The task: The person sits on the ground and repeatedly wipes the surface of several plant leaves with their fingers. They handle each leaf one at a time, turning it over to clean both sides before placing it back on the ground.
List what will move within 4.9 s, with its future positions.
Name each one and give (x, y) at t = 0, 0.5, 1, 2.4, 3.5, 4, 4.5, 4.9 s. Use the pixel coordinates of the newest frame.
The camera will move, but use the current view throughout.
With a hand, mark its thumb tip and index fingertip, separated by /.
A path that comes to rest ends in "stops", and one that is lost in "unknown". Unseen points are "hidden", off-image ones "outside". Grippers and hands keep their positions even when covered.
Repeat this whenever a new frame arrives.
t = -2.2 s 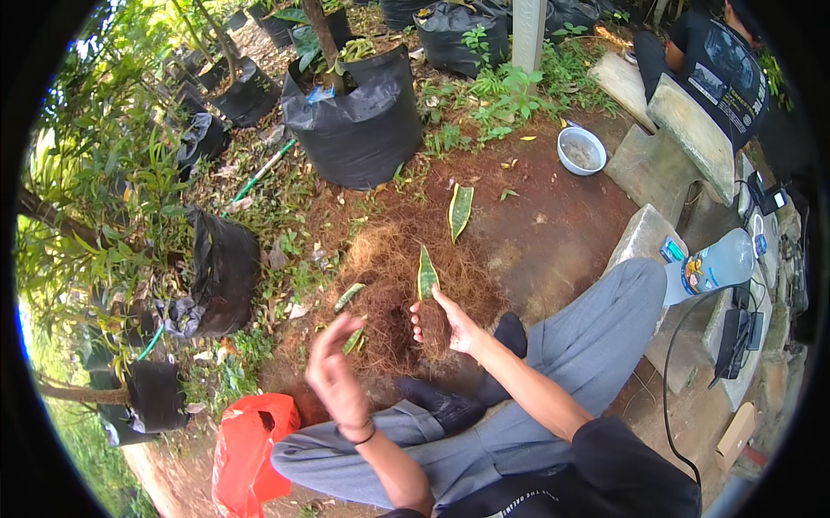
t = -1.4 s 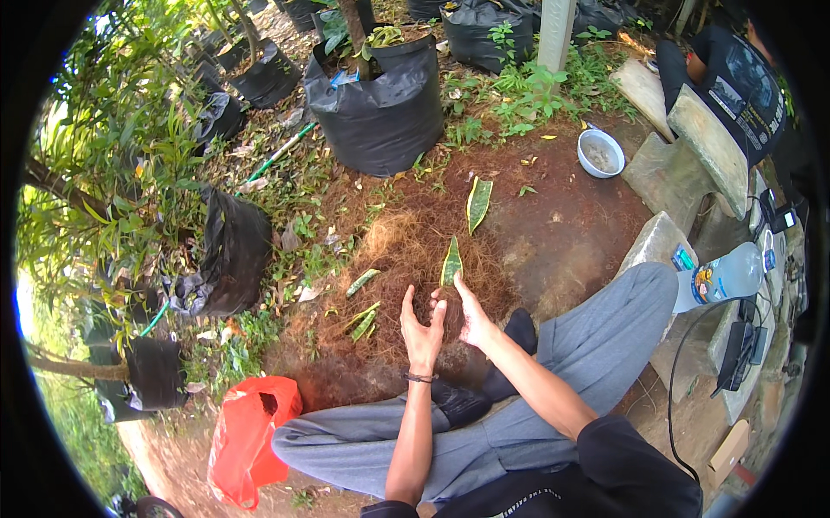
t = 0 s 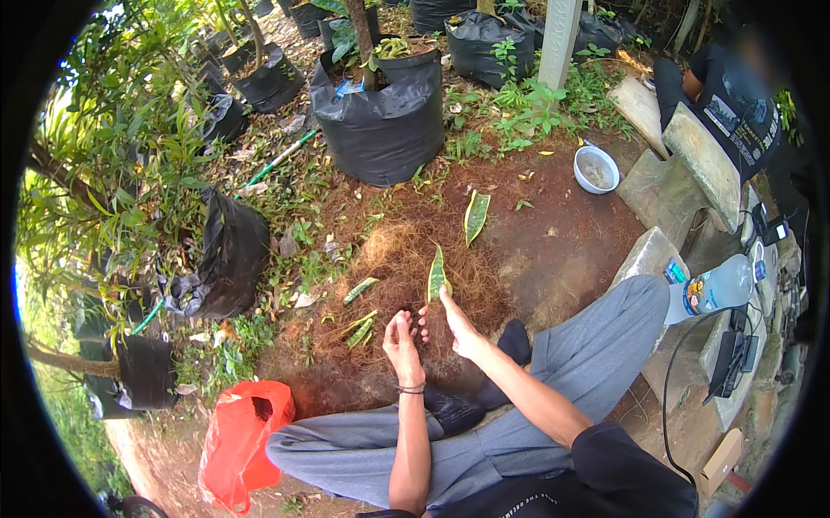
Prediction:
snake plant leaf cutting with coconut fiber wrap: (436, 287) (438, 291) (437, 292) (385, 308) (358, 316) (367, 312) (377, 310) (386, 308)
left hand: (401, 316)/(407, 311) (414, 316)/(419, 310) (416, 317)/(423, 313) (379, 319)/(401, 313) (356, 325)/(373, 317) (365, 324)/(383, 318) (369, 322)/(394, 312) (375, 321)/(402, 312)
right hand: (443, 287)/(423, 309) (441, 289)/(435, 308) (437, 292)/(430, 312) (433, 303)/(426, 303) (428, 360)/(427, 340) (429, 354)/(425, 349) (449, 325)/(450, 321) (444, 307)/(444, 302)

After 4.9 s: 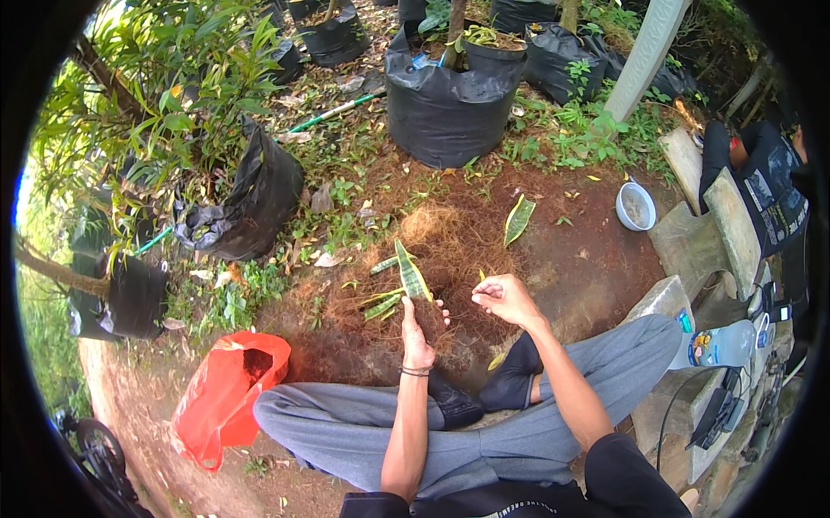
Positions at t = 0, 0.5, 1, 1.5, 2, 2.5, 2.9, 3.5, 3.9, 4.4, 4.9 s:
snake plant leaf cutting with coconut fiber wrap: (416, 287) (413, 287) (417, 287) (423, 287) (423, 288) (423, 286) (420, 286) (430, 286) (431, 286) (434, 285) (425, 285)
left hand: (403, 297)/(430, 295) (401, 298)/(428, 295) (404, 298)/(430, 297) (412, 297)/(436, 299) (407, 300)/(433, 294) (412, 299)/(435, 294) (414, 298)/(435, 295) (420, 297)/(443, 297) (420, 297)/(445, 299) (414, 298)/(447, 297) (415, 295)/(439, 297)
right hand: (475, 299)/(475, 295) (474, 301)/(472, 297) (472, 306)/(471, 304) (449, 324)/(441, 317) (451, 311)/(440, 301) (436, 329)/(435, 288) (436, 328)/(437, 277) (437, 316)/(443, 271) (439, 314)/(447, 271) (441, 299)/(452, 265) (438, 325)/(449, 271)

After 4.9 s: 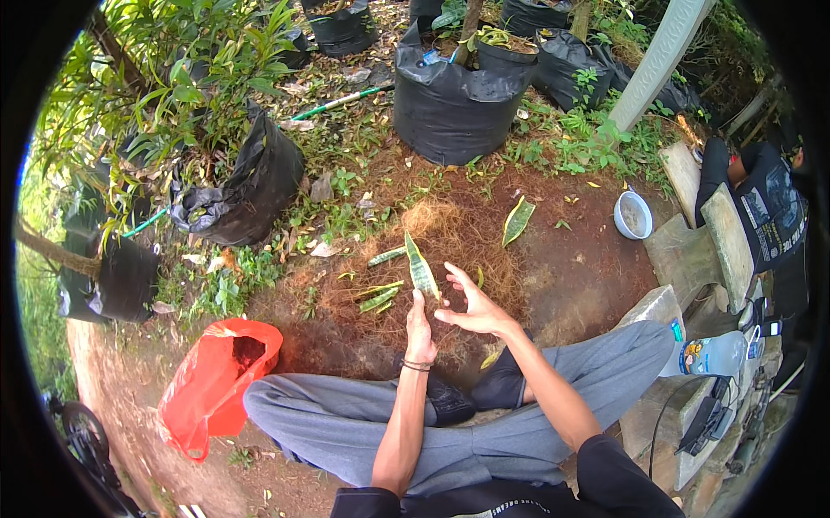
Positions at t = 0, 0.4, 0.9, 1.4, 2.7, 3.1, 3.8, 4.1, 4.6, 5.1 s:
snake plant leaf cutting with coconut fiber wrap: (424, 280) (412, 279) (371, 286) (369, 287) (391, 284) (373, 288) (391, 282) (406, 281) (412, 281) (416, 280)
left hand: (414, 289)/(437, 292) (401, 289)/(425, 289) (357, 296)/(383, 290) (358, 297)/(384, 291) (378, 294)/(405, 290) (362, 298)/(388, 292) (382, 294)/(407, 290) (398, 292)/(421, 291) (402, 293)/(426, 291) (404, 292)/(430, 287)
right hand: (436, 320)/(448, 267) (442, 313)/(456, 266) (445, 348)/(447, 334) (434, 346)/(434, 330) (461, 319)/(461, 315) (431, 346)/(437, 328) (454, 317)/(452, 310) (445, 319)/(439, 312) (440, 312)/(430, 307) (431, 317)/(433, 277)

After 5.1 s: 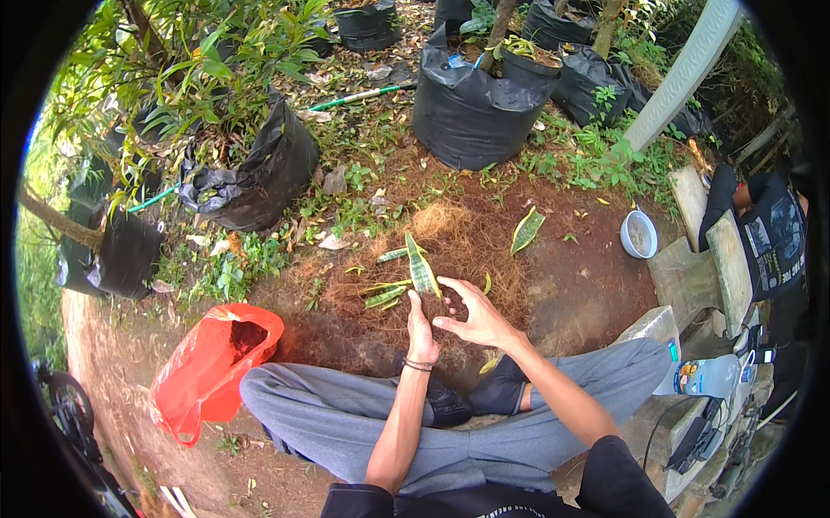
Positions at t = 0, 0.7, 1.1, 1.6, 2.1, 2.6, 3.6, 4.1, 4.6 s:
snake plant leaf cutting with coconut fiber wrap: (424, 280) (435, 276) (441, 274) (439, 277) (447, 272) (438, 277) stops
left hand: (412, 291)/(438, 288) (426, 293)/(446, 287) (432, 296)/(452, 291) (430, 294)/(452, 289) (434, 295)/(456, 292) (428, 292)/(451, 292) stops
right hand: (438, 318)/(443, 278) (444, 279)/(464, 252) (445, 272)/(468, 246) (447, 277)/(472, 250) (448, 272)/(473, 247) (448, 287)/(473, 259) (452, 283)/(475, 257) (470, 263)/(489, 247) (458, 280)/(467, 272)

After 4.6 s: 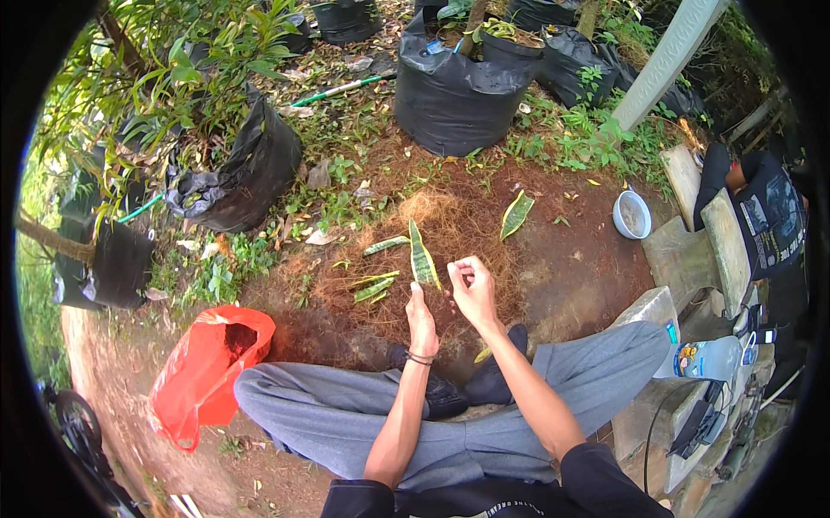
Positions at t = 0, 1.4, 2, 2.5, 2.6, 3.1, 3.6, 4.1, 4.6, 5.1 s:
left hand: (412, 283)/(436, 283) (417, 285)/(444, 290) (416, 280)/(445, 284) (417, 282)/(442, 285) (417, 282)/(444, 284) (418, 282)/(443, 285) (422, 281)/(447, 288) (416, 288)/(442, 294) (419, 292)/(440, 301) (417, 297)/(441, 304)
right hand: (446, 268)/(455, 260) (440, 282)/(448, 259) (450, 290)/(432, 281) (444, 295)/(434, 288) (442, 292)/(434, 286) (447, 294)/(432, 289) (430, 282)/(437, 254) (424, 292)/(428, 264) (433, 295)/(426, 276) (433, 307)/(428, 277)

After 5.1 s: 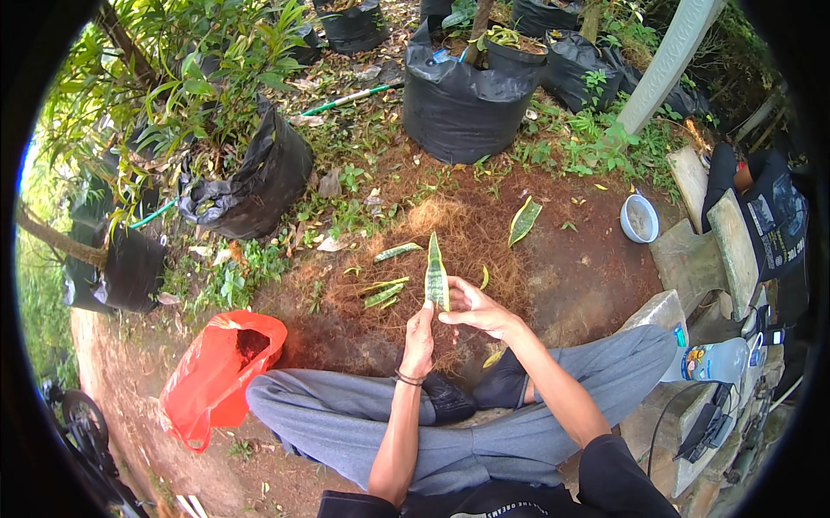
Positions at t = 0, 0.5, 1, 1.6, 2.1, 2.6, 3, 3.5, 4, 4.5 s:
right hand: (442, 312)/(437, 283) (459, 300)/(468, 285) (503, 278)/(484, 296) (475, 283)/(475, 299) (436, 295)/(456, 270) (434, 294)/(453, 268) (449, 277)/(470, 258) (445, 282)/(467, 261) (440, 281)/(464, 260) (439, 301)/(462, 273)

